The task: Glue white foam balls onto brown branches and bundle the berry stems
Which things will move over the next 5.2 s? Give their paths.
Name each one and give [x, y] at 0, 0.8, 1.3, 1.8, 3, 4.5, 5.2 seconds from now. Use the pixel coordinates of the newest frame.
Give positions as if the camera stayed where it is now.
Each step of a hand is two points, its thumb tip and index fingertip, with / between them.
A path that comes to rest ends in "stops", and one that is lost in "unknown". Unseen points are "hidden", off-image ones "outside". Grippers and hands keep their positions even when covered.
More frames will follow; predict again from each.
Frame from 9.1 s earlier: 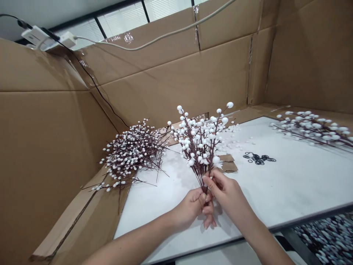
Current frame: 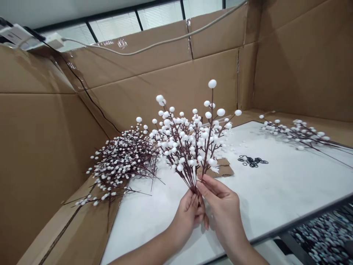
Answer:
bundle of white berry stems: [186, 149] [179, 152] [174, 153] [177, 154] [186, 148] [193, 153] [193, 150]
brown stem with white berries: [211, 129] [198, 132] [192, 136] [194, 138] [200, 131] hidden hidden
left hand: [199, 193]/[202, 201] [198, 193]/[200, 201] [199, 196]/[202, 204] [204, 203]/[205, 216] [205, 201]/[205, 217] [210, 209]/[199, 210] [206, 209]/[198, 214]
right hand: [198, 182]/[198, 176] [194, 181]/[193, 177] [195, 183]/[194, 180] [197, 187]/[195, 182] [196, 196]/[190, 200] [202, 180]/[192, 191] [196, 187]/[194, 200]

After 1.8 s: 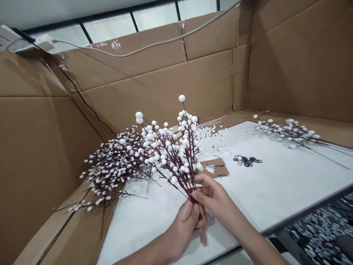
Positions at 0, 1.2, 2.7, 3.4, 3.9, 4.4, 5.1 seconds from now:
bundle of white berry stems: [172, 156] [181, 150] [187, 154] [187, 151] [190, 149] [177, 158] [172, 157]
brown stem with white berries: [189, 140] [195, 133] hidden hidden hidden hidden hidden
left hand: [199, 204]/[200, 217] [200, 203]/[201, 219] [204, 210]/[194, 212] [200, 211]/[193, 216] [201, 202]/[197, 215] [195, 216]/[192, 204] [198, 210]/[185, 207]
right hand: [191, 189]/[190, 184] [191, 197]/[185, 202] [197, 181]/[187, 193] [190, 189]/[189, 202] [191, 188]/[188, 195] [193, 207]/[192, 182] [196, 205]/[187, 187]

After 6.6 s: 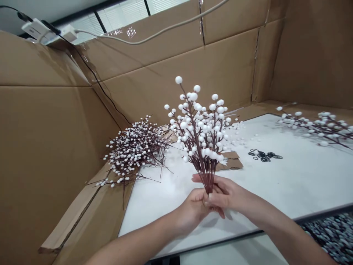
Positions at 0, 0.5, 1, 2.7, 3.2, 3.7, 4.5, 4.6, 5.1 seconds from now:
bundle of white berry stems: [201, 141] [205, 138] [202, 135] [192, 134] [193, 137] [194, 138] [205, 136] stops
brown stem with white berries: hidden hidden hidden hidden [331, 110] [301, 114] [238, 121] [236, 119] [228, 128]
left hand: [222, 200]/[222, 207] [226, 210]/[209, 205] [219, 198]/[205, 196] [205, 173]/[205, 186] [201, 171]/[204, 183] [203, 173]/[203, 183] [211, 185]/[205, 193] [210, 183]/[205, 192] [207, 178]/[206, 189]
right hand: [205, 192]/[194, 179] [200, 179]/[192, 191] [201, 174]/[194, 186] outside outside unknown

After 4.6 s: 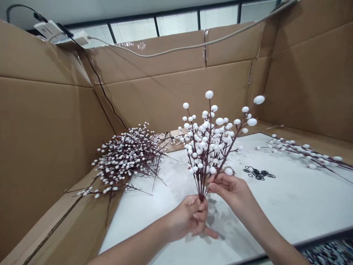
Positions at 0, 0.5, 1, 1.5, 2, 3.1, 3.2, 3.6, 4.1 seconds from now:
brown stem with white berries: [235, 137] [228, 144] [223, 141] [213, 141] [217, 143] hidden hidden hidden hidden
left hand: [208, 201]/[202, 211] [206, 195]/[203, 208] [204, 194]/[206, 207] [204, 199]/[204, 212] [205, 200]/[206, 212] [210, 203]/[205, 227] [207, 202]/[206, 224] [208, 198]/[204, 212] [209, 200]/[207, 216]
right hand: [208, 184]/[210, 185] [206, 188]/[207, 189] [205, 185]/[207, 188] [206, 187]/[206, 191] [207, 189]/[207, 193] [202, 195]/[194, 197] [203, 195]/[192, 198] [305, 157]/[305, 151] [327, 162]/[327, 158]

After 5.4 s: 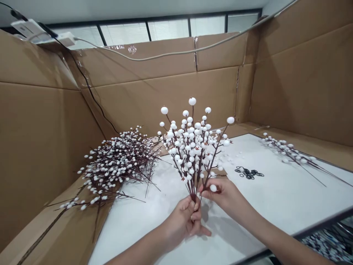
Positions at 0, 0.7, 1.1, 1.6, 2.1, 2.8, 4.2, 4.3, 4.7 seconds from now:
bundle of white berry stems: [191, 153] [191, 157] [193, 157] [189, 156] [183, 155] [198, 153] [191, 154] [189, 153] [189, 157]
brown stem with white berries: [216, 153] [211, 149] [212, 149] [208, 149] hidden hidden hidden hidden hidden
brown stem with white berries: hidden hidden hidden hidden hidden hidden hidden [308, 129] [216, 145]
left hand: [197, 197]/[197, 209] [195, 197]/[199, 209] [197, 199]/[208, 202] [198, 202]/[206, 207] [195, 199]/[198, 209] [202, 208]/[200, 223] [196, 197]/[198, 213] [196, 198]/[197, 212] [198, 202]/[195, 216]
right hand: [200, 193]/[200, 196] [200, 182]/[198, 180] [196, 186]/[196, 186] [197, 187]/[198, 184] [198, 186]/[200, 182] [193, 198]/[192, 197] unknown

